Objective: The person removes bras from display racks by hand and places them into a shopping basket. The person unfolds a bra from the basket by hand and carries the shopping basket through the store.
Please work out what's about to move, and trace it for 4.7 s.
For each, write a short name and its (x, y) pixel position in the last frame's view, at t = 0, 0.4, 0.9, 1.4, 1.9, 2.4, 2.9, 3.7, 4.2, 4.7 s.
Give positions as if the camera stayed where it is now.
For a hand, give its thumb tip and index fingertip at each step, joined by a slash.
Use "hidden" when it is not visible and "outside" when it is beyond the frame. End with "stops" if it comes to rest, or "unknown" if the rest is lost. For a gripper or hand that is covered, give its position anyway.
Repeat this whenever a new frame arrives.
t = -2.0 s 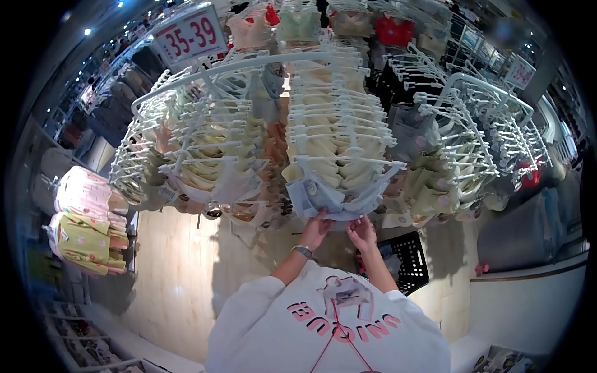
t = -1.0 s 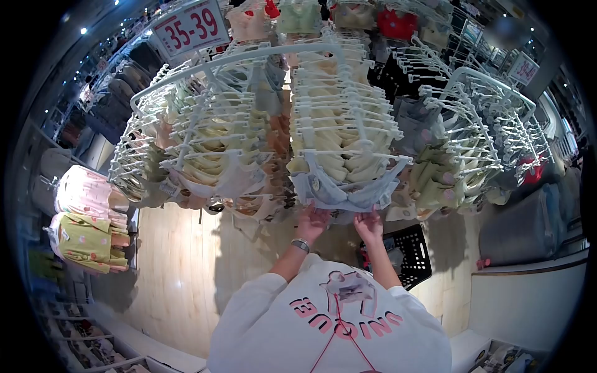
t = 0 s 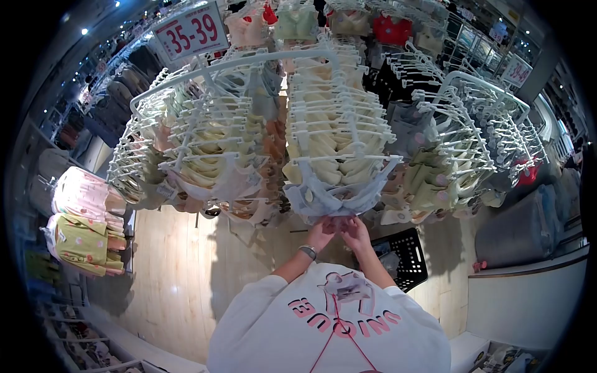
left hand: (326, 216)/(328, 214) (315, 213)/(316, 213) (328, 221)/(330, 219) (328, 222)/(330, 220) (327, 217)/(328, 215) (305, 211)/(307, 213) (300, 216)/(303, 217) (299, 217)/(302, 216) (295, 237)/(296, 234) (297, 249)/(298, 247)
right hand: (355, 215)/(351, 215) (367, 217)/(366, 216) (358, 221)/(354, 222) (372, 221)/(371, 219) (372, 220)/(371, 219) (376, 222)/(372, 220) (373, 220)/(369, 221) (381, 217)/(377, 221) (375, 221)/(367, 223) (365, 229)/(362, 231)

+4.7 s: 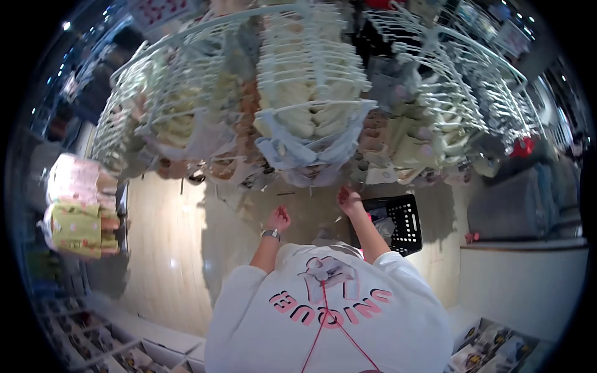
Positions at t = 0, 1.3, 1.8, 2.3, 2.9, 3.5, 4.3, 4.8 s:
black shopping basket with pink handle: (393, 226) (381, 235) (399, 242) (426, 252) (449, 242) (456, 235) (468, 235) (474, 238)
left hand: (277, 208)/(278, 206) (366, 263)/(371, 250) (398, 251)/(402, 239) (438, 259)/(440, 248) (454, 263)/(464, 252) (481, 164)/(480, 162) (490, 187)/(487, 190) (485, 232)/(482, 230)
right hand: (346, 186)/(343, 188) (357, 264)/(363, 263) (382, 254)/(389, 253) (425, 262)/(428, 262) (453, 266)/(454, 265) (469, 262)/(469, 262) (468, 257)/(467, 259) (471, 249)/(466, 250)

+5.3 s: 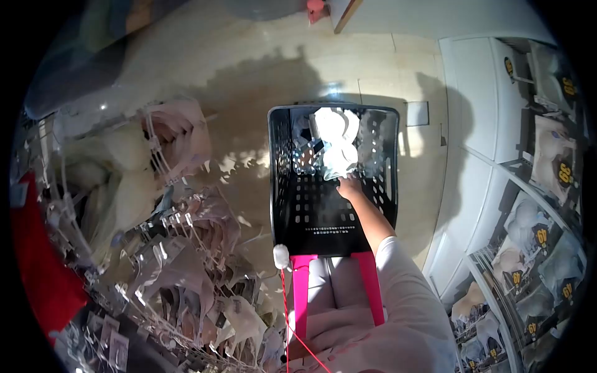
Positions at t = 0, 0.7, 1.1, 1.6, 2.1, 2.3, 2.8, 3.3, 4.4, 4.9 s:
black shopping basket with pink handle: (334, 182) (330, 145) (336, 156) (329, 280) (315, 360) stops
light blue bra with cream lace cups: (340, 160) (339, 126) (343, 174) (394, 247) outside outside hidden outside outside outside
left hand: (299, 319)/(294, 323) (286, 294)/(283, 300) (296, 323)/(292, 327) (303, 360)/(300, 361) outside unknown
right hand: (338, 187)/(341, 178) (335, 135)/(337, 132) (338, 184)/(344, 185) (411, 251)/(410, 242) outside unknown

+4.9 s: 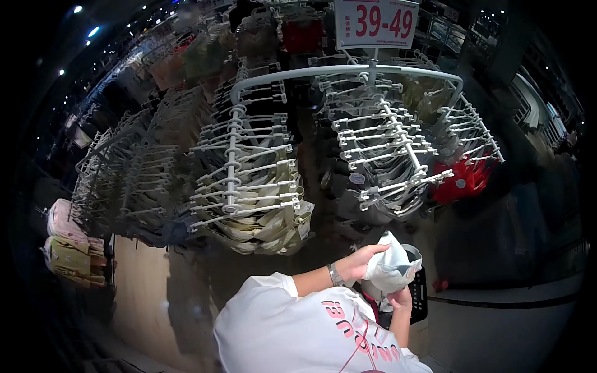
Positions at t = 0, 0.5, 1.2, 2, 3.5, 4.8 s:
black shopping basket with pink handle: (416, 297) (416, 297) (416, 297) (416, 297) (400, 324) (346, 364)
light blue bra with cream lace cups: (390, 266) (393, 270) (419, 283) (427, 345) (384, 320) (364, 357)
left hand: (390, 246)/(400, 252) (389, 240)/(400, 248) (438, 253)/(444, 260) (430, 346)/(429, 343) (375, 325)/(371, 319) (400, 361)/(397, 354)
right hand: (399, 276)/(393, 269) (443, 286)/(435, 289) (453, 302)/(433, 288) (446, 344)/(442, 340) (362, 337)/(360, 338) (347, 361)/(349, 360)

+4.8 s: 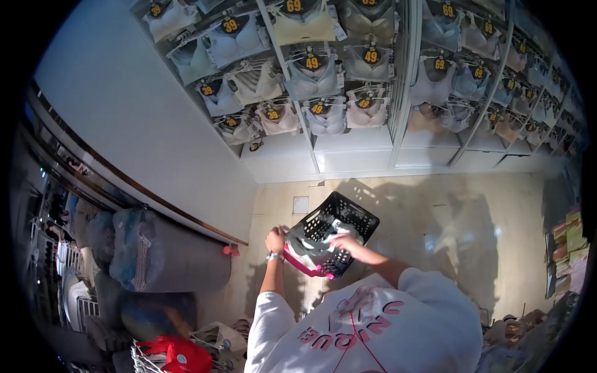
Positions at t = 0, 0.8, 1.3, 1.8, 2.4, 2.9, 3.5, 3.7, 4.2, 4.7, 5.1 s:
black shopping basket with pink handle: (334, 233) (365, 239) (365, 239) (365, 239) (401, 215) (435, 216) (482, 232) (489, 228) (500, 210) (521, 204) (537, 209)
light blue bra with cream lace cups: (315, 242) (350, 151) (352, 199) (365, 196) (345, 217) (388, 199) (452, 227) (460, 226) (481, 220) (508, 213) (528, 202)
left hand: (280, 226)/(281, 233) (303, 136)/(295, 110) (300, 144)/(292, 123) (331, 180)/(332, 181) (337, 202)/(336, 201) (386, 179)/(387, 178) (446, 213)/(442, 214) (455, 215)/(451, 215) (481, 211)/(477, 210) (511, 201)/(507, 202) (525, 183)/(523, 184)
right hand: (333, 242)/(330, 242) (418, 125)/(416, 108) (430, 127)/(426, 118) (397, 191)/(393, 188) (353, 229)/(350, 233) (380, 220)/(381, 223) (442, 223)/(434, 231) (452, 227)/(446, 234) (485, 229)/(481, 235) (512, 220)/(507, 226) (539, 211)/(537, 212)

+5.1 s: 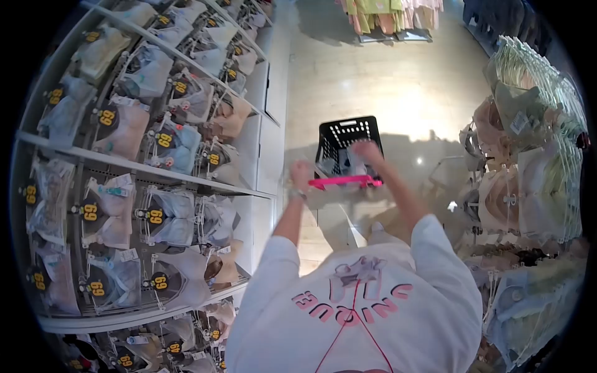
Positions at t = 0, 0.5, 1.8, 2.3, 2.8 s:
black shopping basket with pink handle: (350, 152) (350, 152) (329, 23) (308, 9) (292, 3)
light blue bra with cream lace cups: (334, 168) (298, 47) (330, 33) (317, 16) (302, 8)
left hand: (303, 162)/(306, 164) (235, 50)/(240, 46) (323, 32)/(323, 34) (311, 14)/(311, 15) (299, 5)/(298, 6)
right hand: (354, 149)/(354, 149) (359, 12)/(356, 10) (333, 30)/(333, 30) (320, 13)/(320, 13) (307, 4)/(307, 4)

